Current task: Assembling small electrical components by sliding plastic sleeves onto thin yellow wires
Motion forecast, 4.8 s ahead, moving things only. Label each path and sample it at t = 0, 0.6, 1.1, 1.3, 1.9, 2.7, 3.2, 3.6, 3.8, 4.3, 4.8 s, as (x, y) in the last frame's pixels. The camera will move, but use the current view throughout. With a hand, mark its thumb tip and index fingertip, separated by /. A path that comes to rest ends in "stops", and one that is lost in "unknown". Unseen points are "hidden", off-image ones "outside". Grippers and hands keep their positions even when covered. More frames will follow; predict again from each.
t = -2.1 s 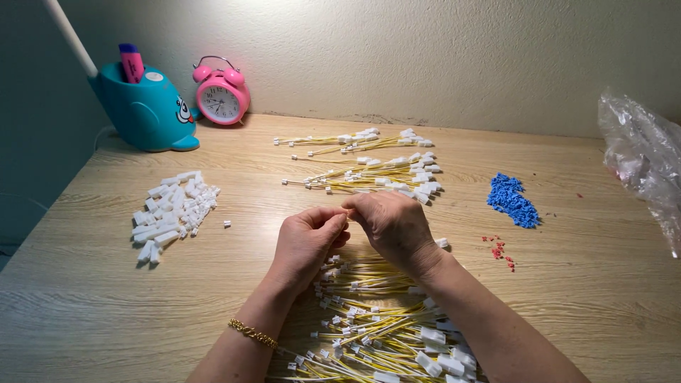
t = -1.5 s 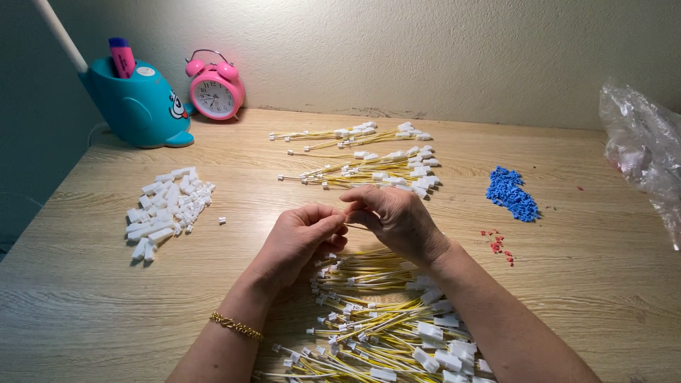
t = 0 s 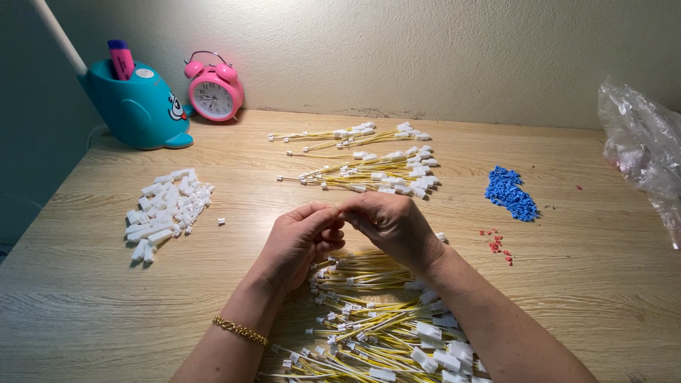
yellow wire with white connectors: (345, 217) (343, 212) (343, 212) (344, 213) (345, 212) (350, 217) (368, 251) stops
yellow wire with white connectors: hidden hidden hidden hidden hidden hidden (347, 184) (343, 184) (346, 186) (351, 200) (345, 205)
left hand: (336, 210)/(338, 212) (332, 207)/(334, 202) (334, 208)/(338, 214) (334, 209)/(339, 215) (335, 211)/(340, 218) (342, 215)/(343, 220) (341, 227)/(341, 234) (333, 210)/(333, 207) (319, 199)/(315, 194) (329, 204)/(331, 201) (329, 205)/(330, 198)
right hand: (342, 212)/(335, 211) (342, 215)/(338, 213) (345, 215)/(344, 217) (344, 215)/(346, 218) (339, 214)/(334, 208) (347, 218)/(349, 220) (389, 193)/(391, 197) (367, 183)/(373, 182) (376, 180)/(382, 181) (375, 198)/(381, 198) (348, 205)/(352, 202)

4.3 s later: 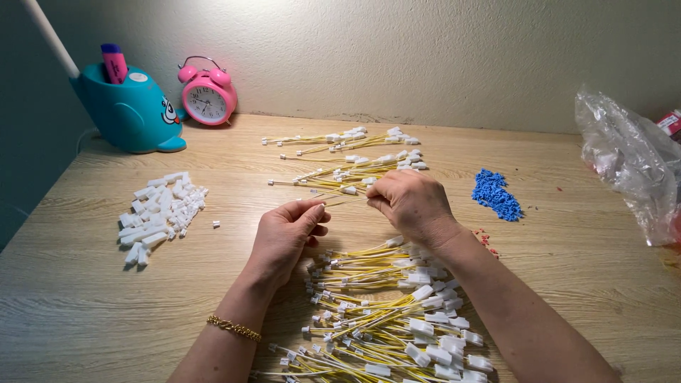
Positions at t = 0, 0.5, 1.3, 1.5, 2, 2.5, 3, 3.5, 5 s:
yellow wire with white connectors: (345, 202) (339, 207) (365, 221) (364, 220) (364, 222) (365, 223) (367, 225) (367, 224) (339, 215)
right hand: (368, 200)/(374, 200) (341, 207)/(346, 204) (448, 216)/(449, 217) (473, 230)/(474, 235) (454, 221)/(452, 221) (457, 214)/(456, 221) (442, 219)/(453, 223) (391, 205)/(384, 198) (331, 215)/(325, 207)

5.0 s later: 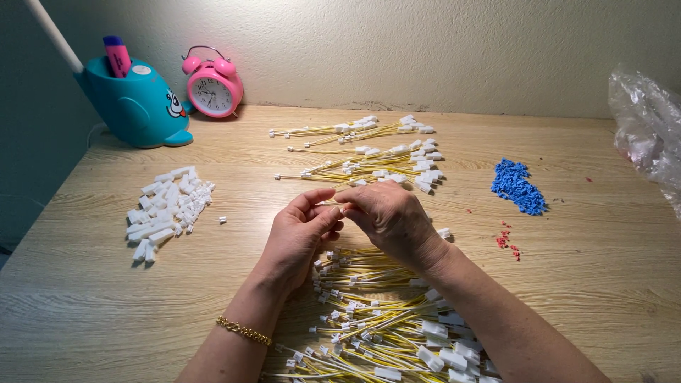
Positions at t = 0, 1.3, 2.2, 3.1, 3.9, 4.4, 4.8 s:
right hand: (338, 211)/(332, 202) (348, 212)/(348, 212) (343, 213)/(346, 213) (344, 213)/(348, 217) (351, 219)/(347, 213) (351, 218)/(345, 213) (356, 220)/(349, 219)

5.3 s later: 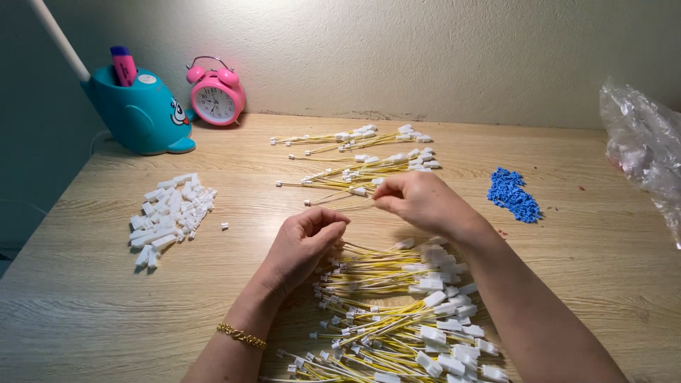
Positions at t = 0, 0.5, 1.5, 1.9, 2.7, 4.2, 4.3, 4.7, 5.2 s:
yellow wire with white connectors: (351, 207) (352, 196) (361, 214) (365, 216) (375, 216) (350, 218) stops
left hand: (346, 228)/(349, 221) (325, 216)/(323, 195) (333, 218)/(333, 212) (330, 217)/(326, 208) (333, 218)/(330, 206) (340, 216)/(335, 198) stops
right hand: (377, 203)/(376, 205) (373, 195)/(384, 195) (376, 217)/(378, 208) (376, 239)/(375, 238) (464, 211)/(470, 218) (347, 217)/(346, 212) (348, 217)/(347, 213) (343, 223)/(346, 217) (344, 223)/(348, 222)

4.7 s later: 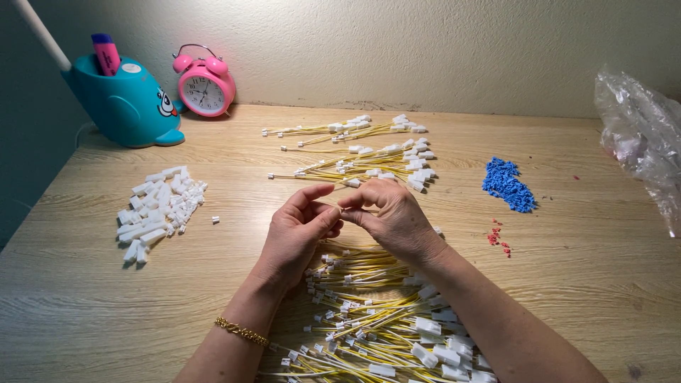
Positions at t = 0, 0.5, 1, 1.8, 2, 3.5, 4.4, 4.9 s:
yellow wire with white connectors: (345, 211) (344, 213) (344, 213) (362, 237) (362, 237) hidden hidden hidden
yellow wire with white connectors: hidden hidden hidden (344, 178) (343, 178) (367, 211) (364, 222) (363, 229)
left hand: (337, 210)/(332, 189) (337, 211)/(332, 186) (335, 212)/(328, 183) (342, 234)/(346, 197) (335, 223)/(338, 201) (327, 205)/(330, 206) stops
right hand: (337, 214)/(339, 208) (338, 214)/(341, 212) (348, 215)/(343, 210) (388, 193)/(384, 199) (375, 175)/(371, 172) (396, 212)/(402, 218) (494, 217)/(492, 221) (488, 212)/(486, 219)

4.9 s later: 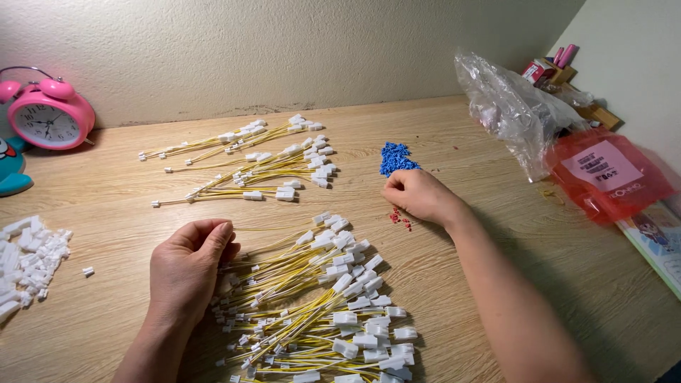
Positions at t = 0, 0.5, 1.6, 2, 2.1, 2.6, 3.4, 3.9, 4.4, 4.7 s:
yellow wire with white connectors: (275, 238) (277, 227) (251, 227) (248, 231) (248, 231) (243, 228) (240, 224) (242, 228) stops
left hand: (229, 227)/(230, 224) (239, 227)/(238, 221) (247, 226)/(250, 224) (246, 228)/(248, 227) (246, 227)/(248, 228) (239, 228)/(242, 232) (230, 220)/(227, 212) (237, 228)/(228, 213) stops
right hand: (390, 193)/(390, 200) (271, 203)/(272, 189) (242, 230)/(231, 199) (236, 236)/(222, 208) (234, 236)/(221, 210) (238, 235)/(228, 220) (238, 226)/(235, 224) (236, 236)/(235, 234) (232, 235)/(234, 234) (232, 240)/(235, 237)

